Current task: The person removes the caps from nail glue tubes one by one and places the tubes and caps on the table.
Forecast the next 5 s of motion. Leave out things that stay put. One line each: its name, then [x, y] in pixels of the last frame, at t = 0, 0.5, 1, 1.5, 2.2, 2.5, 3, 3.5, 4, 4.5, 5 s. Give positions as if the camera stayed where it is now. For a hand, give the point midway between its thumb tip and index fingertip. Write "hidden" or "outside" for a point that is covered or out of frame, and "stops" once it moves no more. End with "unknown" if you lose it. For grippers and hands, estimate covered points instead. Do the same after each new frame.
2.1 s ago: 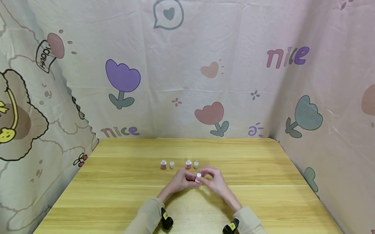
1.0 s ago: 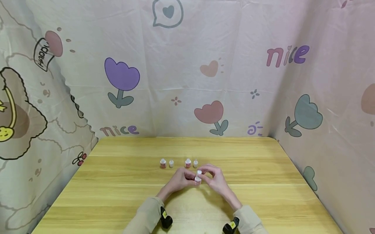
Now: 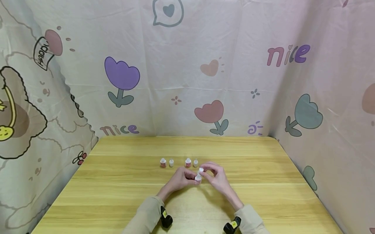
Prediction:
white nail glue cap with brush: [201, 170] [203, 169] [206, 166] [208, 165] [210, 163] [210, 162] [210, 162] [212, 163] [213, 163] stops
right hand: [197, 172] [198, 170] [203, 167] [206, 165] [208, 163] [208, 164] [208, 165] [208, 164] [210, 163] [210, 163] [213, 165]

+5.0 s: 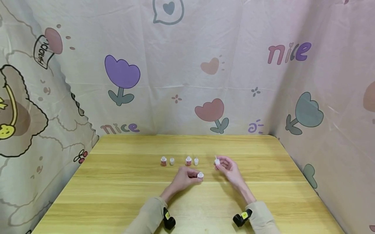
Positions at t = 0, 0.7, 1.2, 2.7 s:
small white nail glue bottle with pink label: [200, 177] [205, 172] [210, 168] [215, 163]
left hand: [199, 180] [205, 175] [209, 170] [213, 164]

